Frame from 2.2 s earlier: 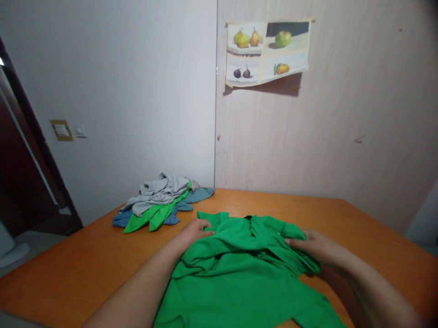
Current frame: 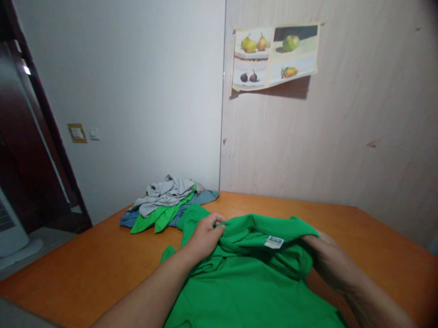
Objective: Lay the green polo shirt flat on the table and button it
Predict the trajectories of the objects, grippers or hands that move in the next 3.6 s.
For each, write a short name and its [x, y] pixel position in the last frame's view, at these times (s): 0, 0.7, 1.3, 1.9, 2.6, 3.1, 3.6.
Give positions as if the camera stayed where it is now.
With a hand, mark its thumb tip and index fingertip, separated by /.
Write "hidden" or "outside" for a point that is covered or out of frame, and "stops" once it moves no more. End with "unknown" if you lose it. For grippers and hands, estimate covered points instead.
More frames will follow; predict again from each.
green polo shirt: [246, 272] [243, 273] [244, 275] [237, 273] [240, 271] [230, 268] [227, 273]
left hand: [225, 227]/[227, 226] [214, 214]/[212, 209] [215, 213]/[212, 207] [254, 240]/[258, 242] [221, 211]/[222, 206] [190, 199]/[191, 196] [188, 200]/[186, 200]
right hand: [296, 231]/[284, 227] [293, 226]/[289, 225] [297, 222]/[295, 230] [267, 248]/[253, 239] [283, 228]/[277, 234] [271, 244]/[274, 255] [265, 253]/[262, 230]

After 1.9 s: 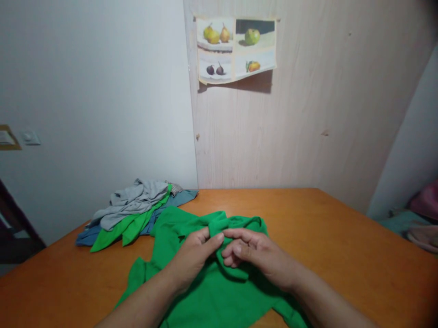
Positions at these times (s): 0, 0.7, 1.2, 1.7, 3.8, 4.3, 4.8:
green polo shirt: [209, 273] [214, 270] [206, 268] [206, 273] [212, 267] [234, 270] [232, 271]
left hand: [225, 236]/[231, 236] [192, 212]/[195, 207] [160, 204]/[161, 200] [159, 205]/[156, 205] [171, 203]/[172, 203] [190, 223]/[188, 227] [194, 252]/[188, 256]
right hand: [237, 242]/[226, 235] [253, 219]/[250, 225] [244, 236]/[248, 246] [240, 245]/[238, 223] [265, 213]/[258, 218] [313, 214]/[313, 208] unknown

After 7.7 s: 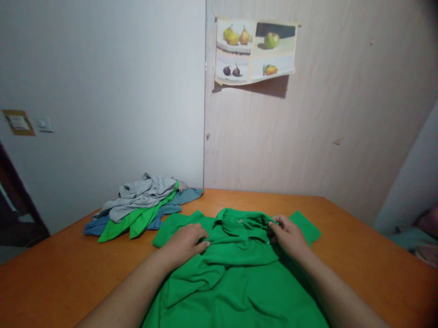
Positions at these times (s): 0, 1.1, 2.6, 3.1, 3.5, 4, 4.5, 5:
green polo shirt: [236, 272] [241, 263] [251, 252] [251, 248] [248, 252] [239, 251] stops
right hand: [269, 222]/[270, 226] [272, 217]/[270, 217] [290, 227]/[290, 228] [317, 211]/[315, 209] [293, 218]/[302, 213] [264, 235]/[269, 226] [264, 235]/[268, 225] [268, 234]/[271, 225]

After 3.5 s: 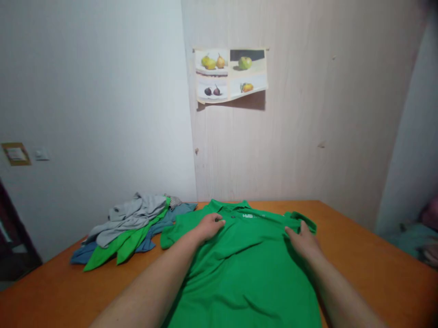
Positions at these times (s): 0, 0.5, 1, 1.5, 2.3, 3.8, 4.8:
green polo shirt: [243, 269] [234, 268] [232, 273] [232, 271] [229, 269] [213, 254] [223, 290]
left hand: [225, 223]/[224, 223] [182, 226]/[183, 225] [176, 237]/[174, 237] [168, 239]/[167, 240] [184, 238]/[185, 235] [183, 243]/[181, 249] [173, 262]/[166, 269]
right hand: [286, 227]/[296, 221] [259, 248]/[265, 237] [260, 247]/[264, 236] [263, 247]/[266, 236] [263, 248]/[266, 243] unknown

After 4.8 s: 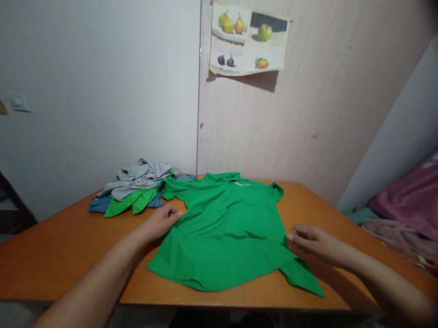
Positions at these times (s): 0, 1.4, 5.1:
green polo shirt: [224, 232] [243, 263] hidden
left hand: [185, 214]/[177, 219] [157, 257]/[159, 264] unknown

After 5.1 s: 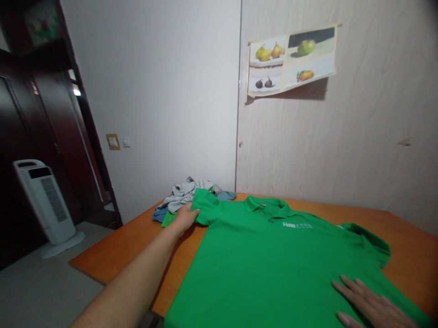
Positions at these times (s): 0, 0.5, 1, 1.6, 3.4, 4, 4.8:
green polo shirt: hidden [274, 271] [269, 272] [269, 272] hidden [268, 257] [268, 260]

